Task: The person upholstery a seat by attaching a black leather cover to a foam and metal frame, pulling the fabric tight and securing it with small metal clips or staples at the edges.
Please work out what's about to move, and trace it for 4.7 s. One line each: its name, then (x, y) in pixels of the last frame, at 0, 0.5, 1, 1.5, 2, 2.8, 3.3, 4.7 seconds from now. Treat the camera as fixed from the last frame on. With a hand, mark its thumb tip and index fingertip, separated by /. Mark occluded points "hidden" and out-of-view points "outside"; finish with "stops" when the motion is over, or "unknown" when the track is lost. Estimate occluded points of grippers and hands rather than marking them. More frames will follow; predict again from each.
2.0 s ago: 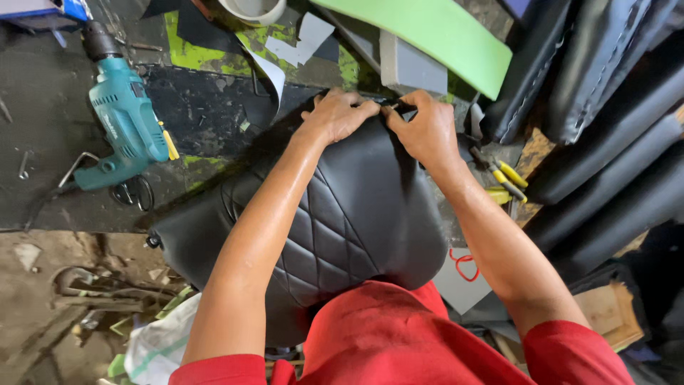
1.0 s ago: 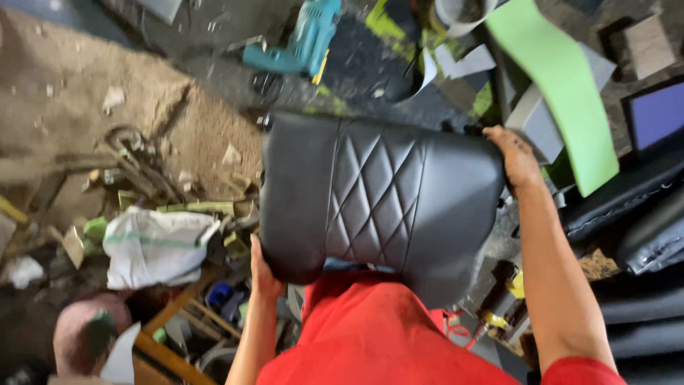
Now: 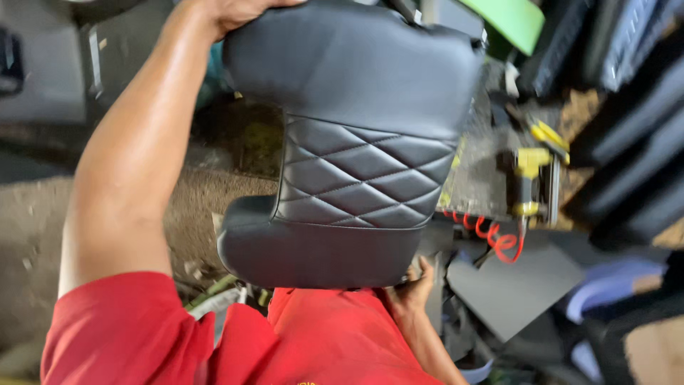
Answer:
black quilted leather seat cushion: (363, 173) (384, 159) (380, 218) stops
right hand: (422, 258)/(402, 262) (359, 246)/(333, 244) (352, 269)/(354, 275) (321, 47)/(340, 31) (349, 5)/outside (335, 275)/(337, 271) (320, 258)/(320, 255) (329, 252)/(328, 249)

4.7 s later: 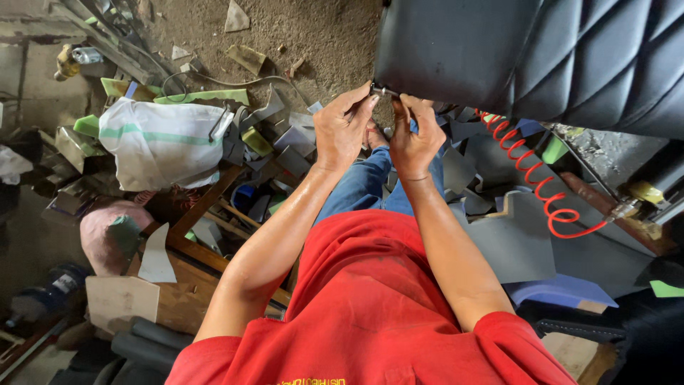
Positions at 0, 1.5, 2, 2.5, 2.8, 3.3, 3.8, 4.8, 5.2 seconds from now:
small metal bolt: (387, 93) (381, 95) (373, 95) (378, 93) (378, 93) (380, 95) (404, 57) (406, 93) (406, 105)
right hand: (399, 102)/(402, 98) (391, 101)/(389, 102) (384, 99)/(385, 104) (393, 94)/(396, 106) (393, 97)/(393, 106) (391, 129)/(387, 112) (393, 64)/(411, 77) (405, 75)/(420, 83) (405, 114)/(406, 101)

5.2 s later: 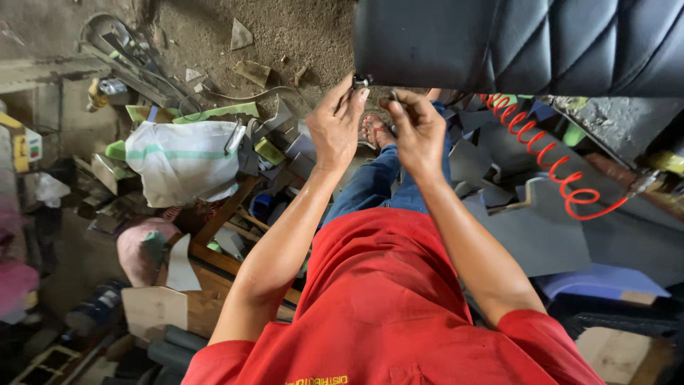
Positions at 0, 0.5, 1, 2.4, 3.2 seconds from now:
small metal bolt: (393, 95) (371, 88) (373, 87) hidden hidden
left hand: (369, 93)/(354, 75) (383, 96)/(352, 76) (387, 90)/(354, 72) (363, 84)/(361, 77) (369, 84)/(368, 77)
right hand: (393, 104)/(393, 91) (378, 101)/(378, 93) (378, 95)/(378, 94) (390, 102)/(389, 104) (382, 122)/(383, 113)

